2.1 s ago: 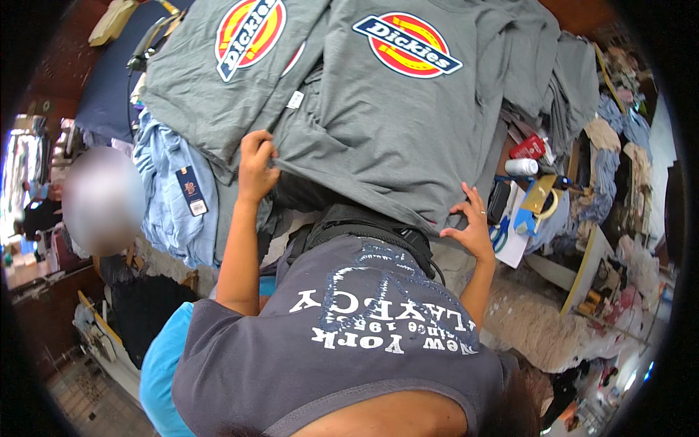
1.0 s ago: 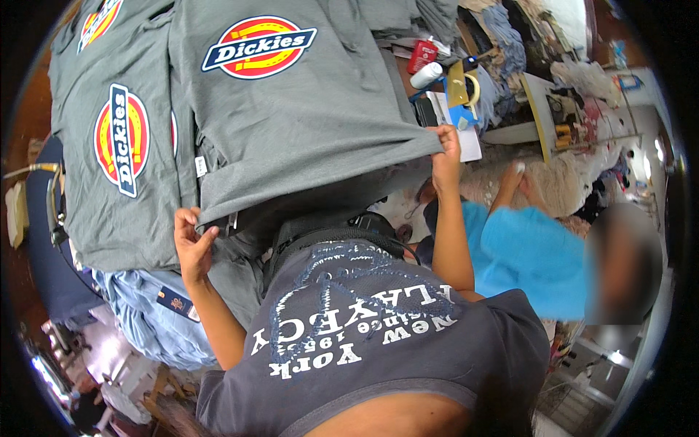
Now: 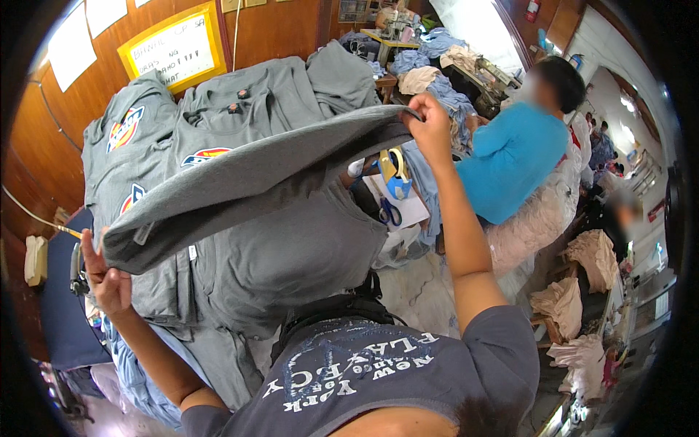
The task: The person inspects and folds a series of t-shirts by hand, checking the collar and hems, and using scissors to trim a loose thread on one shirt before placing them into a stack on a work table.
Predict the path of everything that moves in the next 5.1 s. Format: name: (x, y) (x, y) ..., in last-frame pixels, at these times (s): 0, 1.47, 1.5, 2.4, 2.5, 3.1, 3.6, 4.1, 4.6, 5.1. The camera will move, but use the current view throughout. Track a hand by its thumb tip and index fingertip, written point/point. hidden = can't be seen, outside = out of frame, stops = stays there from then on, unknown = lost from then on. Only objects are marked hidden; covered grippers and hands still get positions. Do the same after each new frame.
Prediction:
gray Dickies sleeveless shirt: (246, 175) (246, 199) (251, 201) (270, 236) (272, 237) (270, 232) (270, 220) (268, 215) (272, 225) (289, 253)
left hand: (120, 278)/(98, 229) (158, 276)/(156, 258) (173, 289)/(171, 272) (203, 305)/(191, 293) (204, 306)/(191, 294) (198, 304)/(190, 294) (196, 296)/(190, 290) (199, 299)/(194, 295) (202, 321)/(201, 320) (259, 363)/(259, 365)
right hand: (400, 120)/(406, 115) (400, 163)/(394, 146) (393, 190)/(390, 172) (387, 244)/(391, 236) (387, 245)/(390, 237) (384, 246)/(386, 239) (383, 242)/(383, 237) (377, 247)/(381, 240) (386, 257)/(386, 251) (396, 309)/(396, 308)

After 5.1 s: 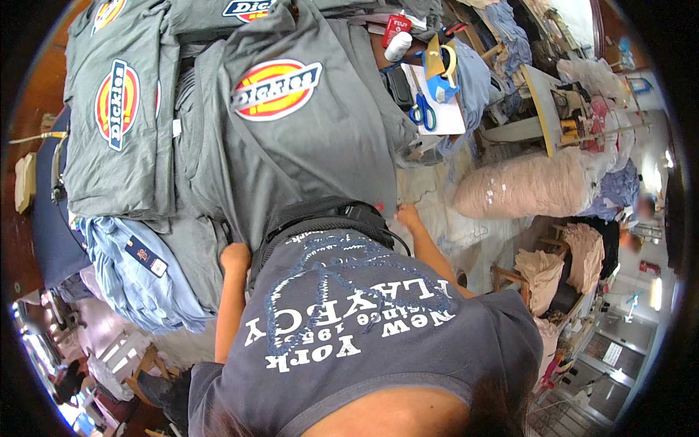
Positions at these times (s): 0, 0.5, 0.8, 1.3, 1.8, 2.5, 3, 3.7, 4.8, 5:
gray Dickies sleeveless shirt: (293, 129) (287, 129) (288, 120) (281, 127) (289, 170) (297, 168) (336, 177) (345, 177) (298, 152) (298, 147)
left hand: (241, 251)/(241, 254) (218, 134)/(213, 131) (240, 120)/(231, 121) (204, 140)/(194, 129) (195, 204)/(188, 198) (268, 156)/(254, 135) (237, 154)/(263, 155) (195, 189)/(215, 168) (198, 86)/(200, 88) (187, 95)/(203, 92)
right hand: (394, 214)/(394, 213) (383, 110)/(386, 109) (344, 113)/(350, 103) (368, 110)/(373, 101) (388, 144)/(400, 136) (351, 132)/(332, 139) (430, 167)/(411, 163) (450, 143)/(426, 140) (351, 37)/(335, 44) (362, 48)/(342, 55)

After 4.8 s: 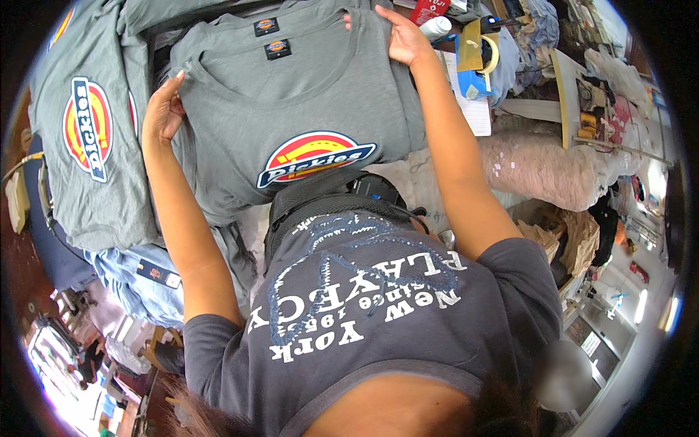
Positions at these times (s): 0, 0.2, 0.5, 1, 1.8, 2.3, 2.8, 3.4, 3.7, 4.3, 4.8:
gray Dickies sleeveless shirt: (309, 147) (310, 149) (312, 196) (300, 130) (308, 131) (313, 136) (307, 146) (302, 153) (301, 152) (300, 147) (297, 140)
left hand: (180, 79)/(184, 80) (169, 99)/(187, 92) (160, 282)/(141, 252) (176, 68)/(170, 59) (231, 179)/(219, 173) (235, 185)/(221, 180) (207, 204)/(193, 205) (195, 211)/(188, 202) (203, 115)/(177, 110) (184, 52)/(185, 43) (189, 35)/(183, 36)
right hand: (374, 9)/(352, 14) (390, 29)/(362, 32) (540, 130)/(501, 99) outside (408, 122)/(414, 113) (406, 140)/(411, 124) (421, 143)/(430, 129) (423, 138)/(429, 132) (379, 61)/(397, 49) (343, 13)/(355, 6) outside

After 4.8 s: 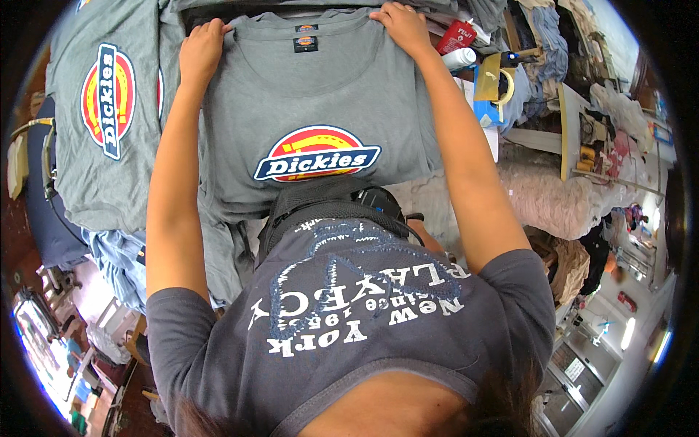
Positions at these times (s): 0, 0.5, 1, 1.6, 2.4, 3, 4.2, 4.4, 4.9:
gray Dickies sleeveless shirt: (317, 147) (317, 149) (315, 145) (323, 162) (329, 150) stops
left hand: (226, 24)/(219, 24) (200, 127)/(193, 126) (217, 199)/(203, 201) (206, 203)/(198, 200) (251, 90)/(236, 63) (244, 64)/(229, 43) (258, 65)/(242, 45) (255, 63)/(237, 46) (285, 72)/(273, 51)
right hand: (377, 15)/(391, 15) (440, 105)/(439, 97) (429, 172)/(435, 162) (435, 171)/(444, 161) (357, 83)/(376, 50) (337, 66)/(363, 36) unknown

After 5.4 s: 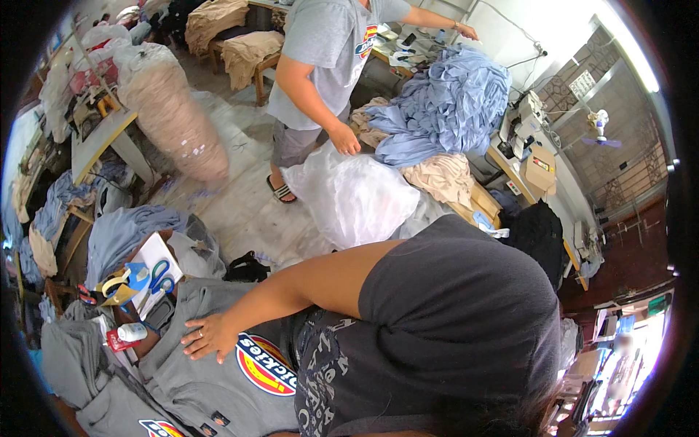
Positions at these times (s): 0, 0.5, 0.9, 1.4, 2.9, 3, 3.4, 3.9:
left hand: (231, 413)/(223, 427) (222, 401)/(209, 415) (200, 380)/(183, 386) (182, 385)/(168, 395) (181, 384)/(168, 395) (193, 390)/(179, 404) outside outside
right hand: (223, 365)/(193, 359) (224, 369)/(193, 362) (224, 367)/(194, 361) (226, 366)/(196, 362) (164, 282)/(154, 277) (161, 285)/(150, 280) (196, 364)/(182, 374) (173, 385)/(162, 385)

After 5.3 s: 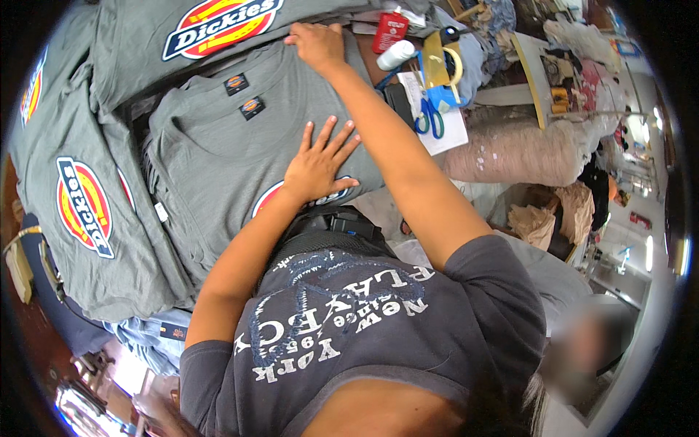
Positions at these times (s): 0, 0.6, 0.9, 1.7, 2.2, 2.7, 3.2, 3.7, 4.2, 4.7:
gray Dickies sleeveless shirt: (286, 184) (290, 194) (288, 193) (297, 189) (292, 181) (293, 184) (282, 187) (274, 195) (283, 190) (281, 189)
left hand: (358, 182)/(360, 136) (321, 46)/(310, 34) (328, 42)/(314, 34) (169, 111)/(158, 108) (168, 105)/(156, 110) (162, 121)/(150, 123) (233, 258)/(223, 260) (213, 263)/(203, 258) (248, 268)/(251, 257) (225, 267)/(215, 267)
right hand: (288, 38)/(298, 36) (399, 166)/(402, 158) (392, 183)/(400, 178) (370, 88)/(373, 78) (299, 35)/(311, 29) (300, 37)/(308, 22) (163, 119)/(160, 106) (159, 117)/(162, 111) (234, 75)/(215, 79) (208, 91)/(201, 93)

